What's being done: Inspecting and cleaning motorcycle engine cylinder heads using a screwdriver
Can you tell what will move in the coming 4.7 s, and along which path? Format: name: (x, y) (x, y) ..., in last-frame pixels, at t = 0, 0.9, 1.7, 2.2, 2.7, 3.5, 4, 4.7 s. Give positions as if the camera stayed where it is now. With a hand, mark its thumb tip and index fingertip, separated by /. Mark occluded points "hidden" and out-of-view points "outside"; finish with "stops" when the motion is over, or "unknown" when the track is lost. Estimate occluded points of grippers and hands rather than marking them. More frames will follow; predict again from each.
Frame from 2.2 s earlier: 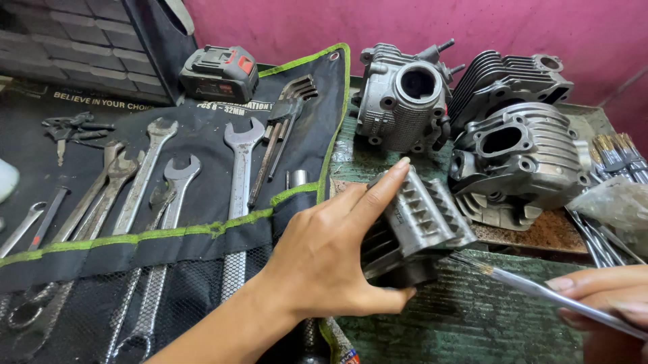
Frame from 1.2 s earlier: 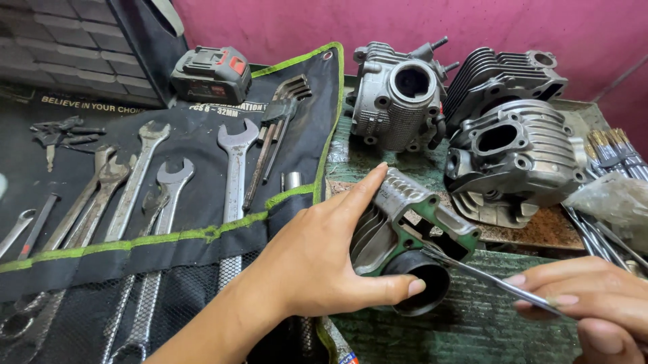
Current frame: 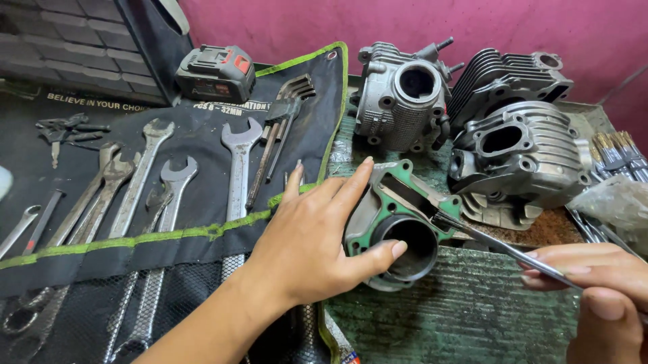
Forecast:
finned cylinder block with green gasket: (398, 224) (392, 219) (388, 215) (390, 210) (391, 208) (397, 210) (413, 212) (442, 238)
thin silver-handled brush: (532, 263) (538, 231) (533, 251) (540, 273) (534, 247) (559, 239) (592, 225) (580, 262)
left hand: (398, 249)/(370, 161) (393, 240)/(365, 167) (388, 227)/(361, 170) (393, 214)/(361, 173) (416, 259)/(362, 153) (408, 266)/(383, 146) (377, 282)/(442, 174) (376, 291)/(461, 220)
right hand: (609, 289)/(572, 273) (555, 243)/(535, 231) (538, 249)/(524, 240) (550, 274)/(525, 263) (532, 239)/(512, 238) (552, 226)/(540, 224) outside/(621, 243) (622, 250)/(569, 274)

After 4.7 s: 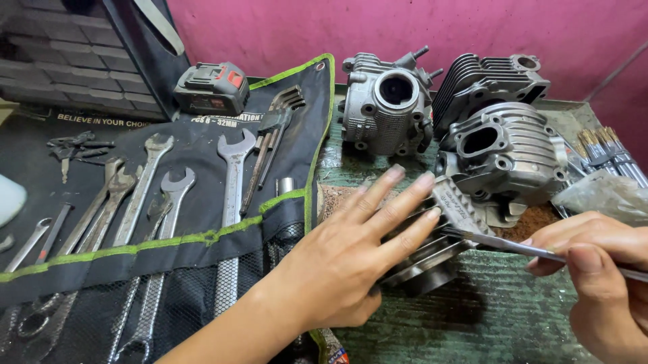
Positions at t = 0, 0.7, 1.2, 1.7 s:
finned cylinder block with green gasket: (420, 236) (426, 232) (416, 169) (409, 181)
thin silver-handled brush: (547, 255) (549, 253) (575, 231) (570, 241)
left hand: (362, 288)/(434, 217) (430, 296)/(403, 162) (423, 226)/(438, 80) (406, 226)/(421, 142)
right hand: (582, 242)/(540, 266) (595, 244)/(550, 266) outside/(609, 239) (647, 233)/(591, 257)

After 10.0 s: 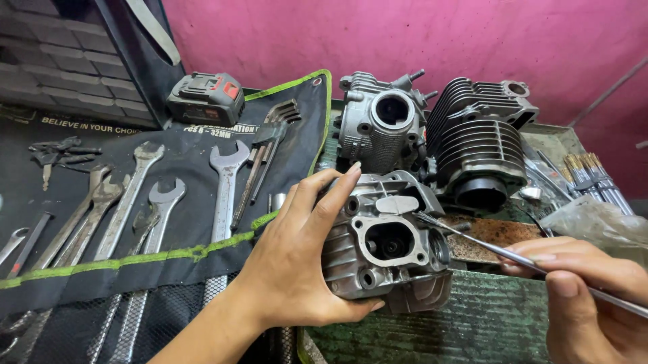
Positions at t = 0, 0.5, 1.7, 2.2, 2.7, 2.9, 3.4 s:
thin silver-handled brush: (532, 264) (523, 277) (537, 254) (531, 261) (540, 265) (532, 278) (539, 276)
right hand: (573, 282)/(550, 262) (579, 296)/(546, 288) (601, 252)/(562, 265) (608, 282)/(567, 275) (603, 277)/(567, 280) (613, 294)/(566, 288) (605, 301)/(558, 294)

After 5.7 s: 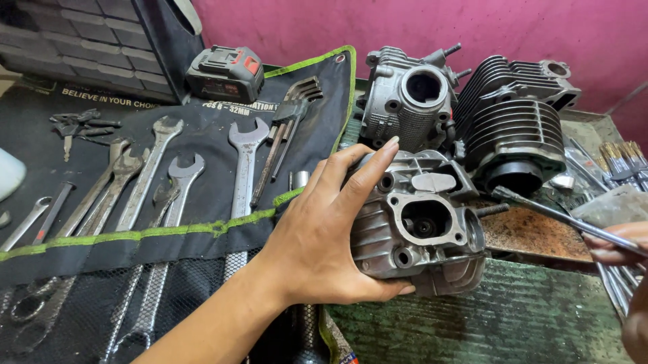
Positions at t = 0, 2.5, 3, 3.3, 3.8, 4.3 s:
thin silver-handled brush: (582, 226) (580, 255) (575, 252) (583, 250) (566, 281) (555, 283)
right hand: outside/(596, 256) (625, 290)/(605, 272) outside/(601, 275) (647, 278)/(603, 280) (604, 339)/(599, 311) (572, 326)/(570, 303)

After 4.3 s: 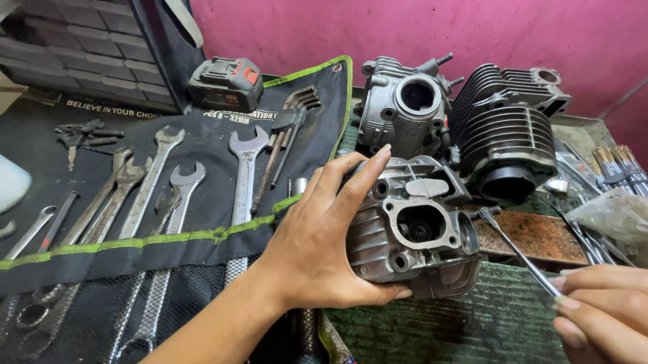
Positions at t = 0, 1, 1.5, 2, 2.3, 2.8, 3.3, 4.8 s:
thin silver-handled brush: (547, 284) (564, 296) (549, 302) (569, 297) (574, 286) (516, 319) (549, 288) (484, 282)
right hand: (564, 327)/(562, 304) (596, 339)/(592, 321) (587, 350)/(567, 318) (601, 358)/(589, 302) (597, 349)/(584, 313) (567, 358)/(542, 328) (591, 359)/(560, 326) (547, 354)/(523, 308)

